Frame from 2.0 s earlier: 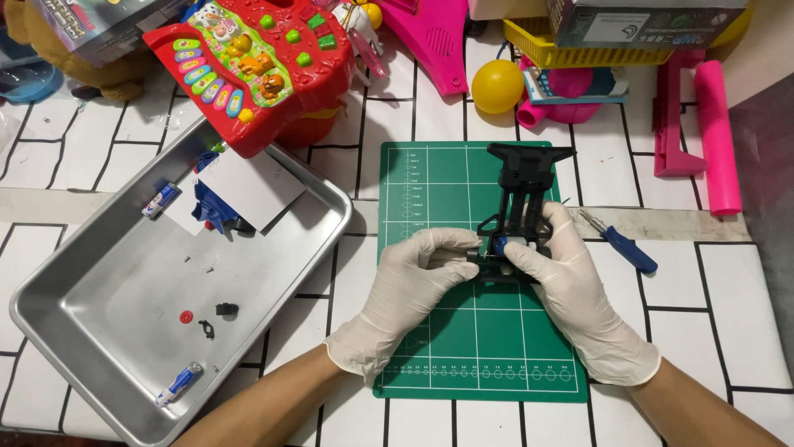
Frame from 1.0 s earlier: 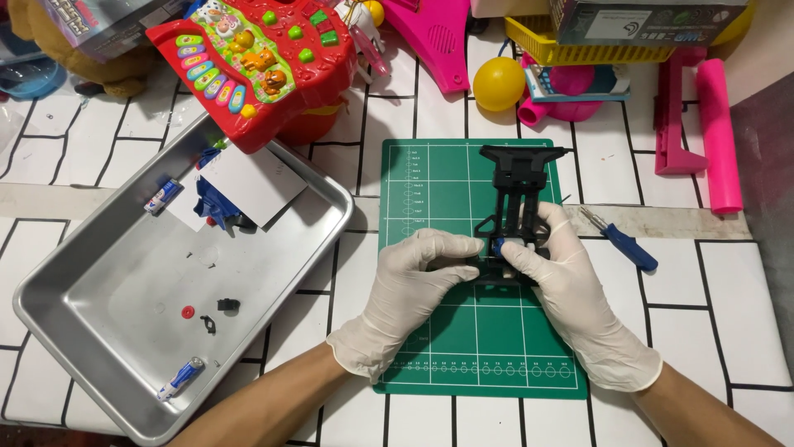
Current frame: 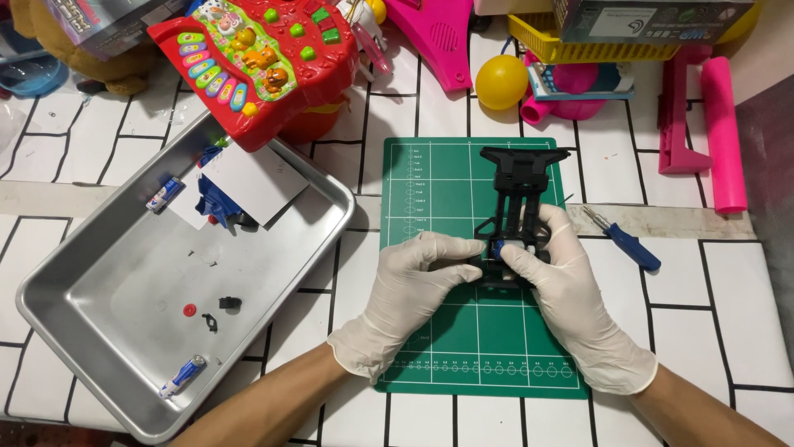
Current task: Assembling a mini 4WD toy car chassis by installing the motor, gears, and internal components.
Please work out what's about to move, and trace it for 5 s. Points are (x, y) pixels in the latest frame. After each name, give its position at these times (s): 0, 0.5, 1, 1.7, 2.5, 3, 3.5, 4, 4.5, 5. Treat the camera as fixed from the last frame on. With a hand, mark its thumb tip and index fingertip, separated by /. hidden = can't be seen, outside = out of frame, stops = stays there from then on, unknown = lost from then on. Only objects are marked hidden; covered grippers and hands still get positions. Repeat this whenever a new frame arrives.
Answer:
left hand: (483, 272)/(476, 241) (482, 268)/(474, 241) (475, 268)/(470, 241) (477, 268)/(471, 244) (475, 268)/(470, 245) (478, 273)/(469, 246) (475, 272)/(465, 247) (477, 275)/(470, 252) (477, 269)/(474, 245) (277, 271)/(259, 259)
right hand: (501, 244)/(514, 212) (504, 241)/(516, 212) (502, 247)/(515, 217) (502, 252)/(518, 221) (500, 251)/(513, 222) (498, 252)/(510, 223) (495, 255)/(510, 225) (494, 255)/(507, 228) (494, 254)/(511, 222) (485, 273)/(512, 224)

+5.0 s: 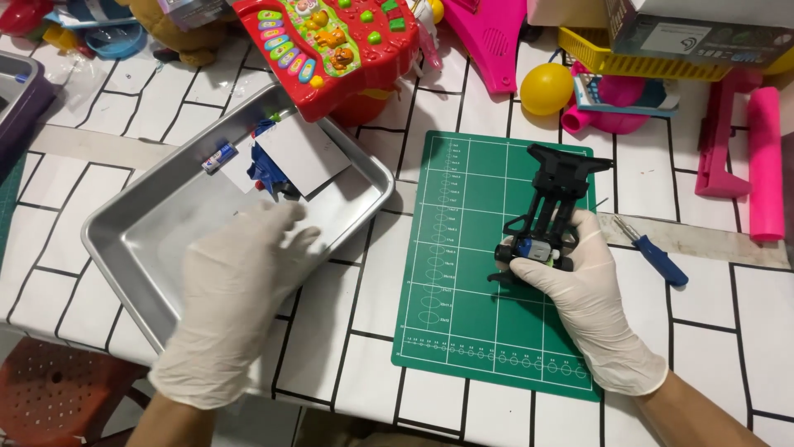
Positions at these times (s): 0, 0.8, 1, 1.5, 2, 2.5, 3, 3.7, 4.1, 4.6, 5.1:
black mini 4WD chassis: (550, 215) (550, 213) (553, 211) (565, 203) (562, 204) (562, 208) (563, 213) (561, 218) stops
black rubber tire: (290, 192) (289, 181) (394, 218) (499, 220) (509, 237) (512, 242) (513, 247) (513, 253) stops
left hand: (317, 235)/(301, 222) (277, 197)/(285, 180) (402, 239)/(386, 229) (508, 226)/(509, 197) (517, 250)/(515, 215) (511, 259)/(515, 227) (513, 264)/(512, 231) (513, 273)/(507, 240) stops
right hand: (512, 261)/(544, 219) (512, 258)/(544, 211) (513, 256)/(543, 211) (512, 242)/(555, 198) (507, 245)/(555, 197) (521, 249)/(553, 199) (522, 253)/(552, 203) (519, 259)/(551, 201) stops

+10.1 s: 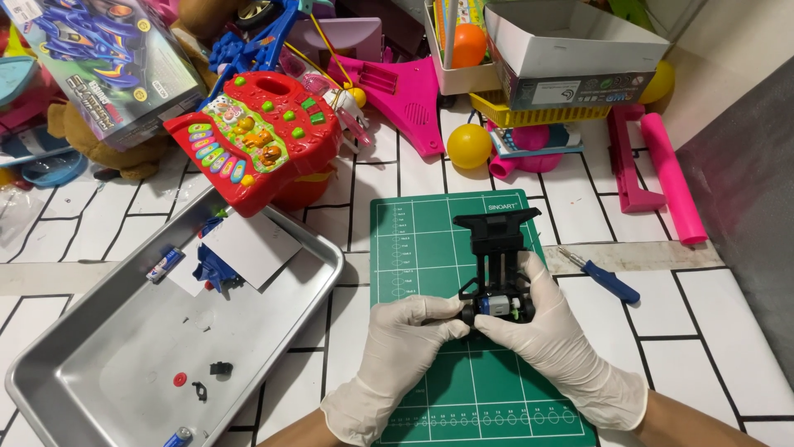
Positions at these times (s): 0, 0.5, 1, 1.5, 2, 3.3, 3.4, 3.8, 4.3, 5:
black mini 4WD chassis: (498, 269) (497, 270) (494, 258) (487, 259) (482, 264) (456, 295) (456, 295) stops
black rubber tire: (466, 315) (467, 316) (461, 292) (453, 295) (450, 299) hidden hidden hidden hidden hidden
thin metal axle: hidden hidden hidden hidden hidden (534, 235) (534, 235) (513, 247) (484, 263) (486, 263)
left hand: (468, 330)/(459, 307) (469, 332)/(459, 310) (460, 309)/(464, 279) (455, 306)/(460, 277) (457, 307)/(459, 273) (442, 297)/(442, 269) (442, 298)/(441, 267) (442, 297)/(435, 259) stops
right hand: (474, 317)/(488, 262) (475, 317)/(487, 260) (504, 275)/(486, 240) (509, 274)/(500, 245) (501, 278)/(487, 246) (544, 244)/(554, 223) (543, 248)/(549, 215) (520, 251)/(513, 239) (522, 263)/(497, 255) (517, 266)/(498, 258)

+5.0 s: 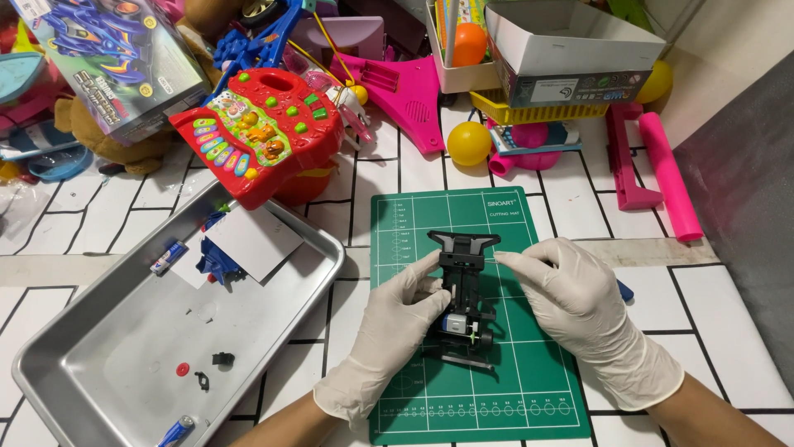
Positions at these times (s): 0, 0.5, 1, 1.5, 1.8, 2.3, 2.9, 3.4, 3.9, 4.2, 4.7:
right hand: (519, 261)/(500, 253) (515, 263)/(505, 250) (512, 262)/(507, 237) (511, 264)/(505, 233) (509, 270)/(506, 240) (505, 277)/(502, 247) (512, 272)/(506, 246) (515, 274)/(511, 246) (511, 275)/(511, 248) (509, 272)/(512, 247) (502, 277)/(511, 253)

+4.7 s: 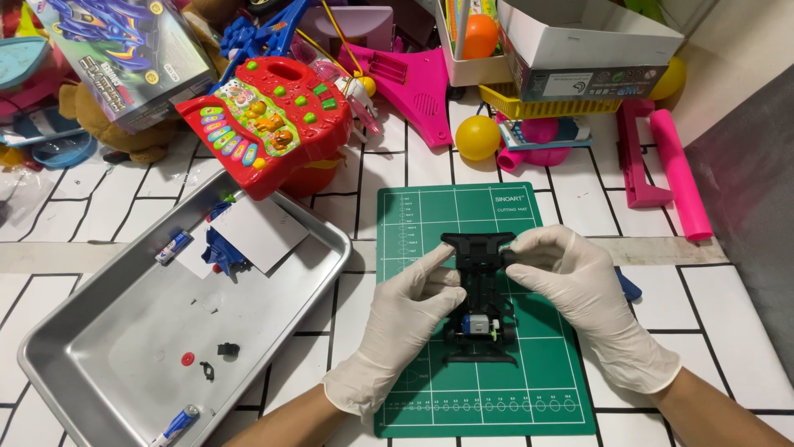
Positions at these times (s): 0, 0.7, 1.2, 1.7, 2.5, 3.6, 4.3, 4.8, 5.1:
black wheel with protruding hub: (228, 349) (228, 349) (228, 349) (228, 349) (228, 349) hidden (349, 315) (440, 271) (444, 271)
left hand: (462, 294)/(448, 248) (468, 301)/(458, 260) (469, 300)/(457, 261) (467, 298)/(454, 257) (451, 280)/(451, 259) (237, 345)/(228, 306) (361, 324)/(358, 295) (442, 287)/(442, 259) (446, 287)/(448, 262)
right hand: (508, 273)/(517, 249) (492, 288)/(511, 271) (494, 277)/(510, 269) (494, 279)/(505, 266) (505, 268)/(500, 251) (501, 280)/(497, 258) stops

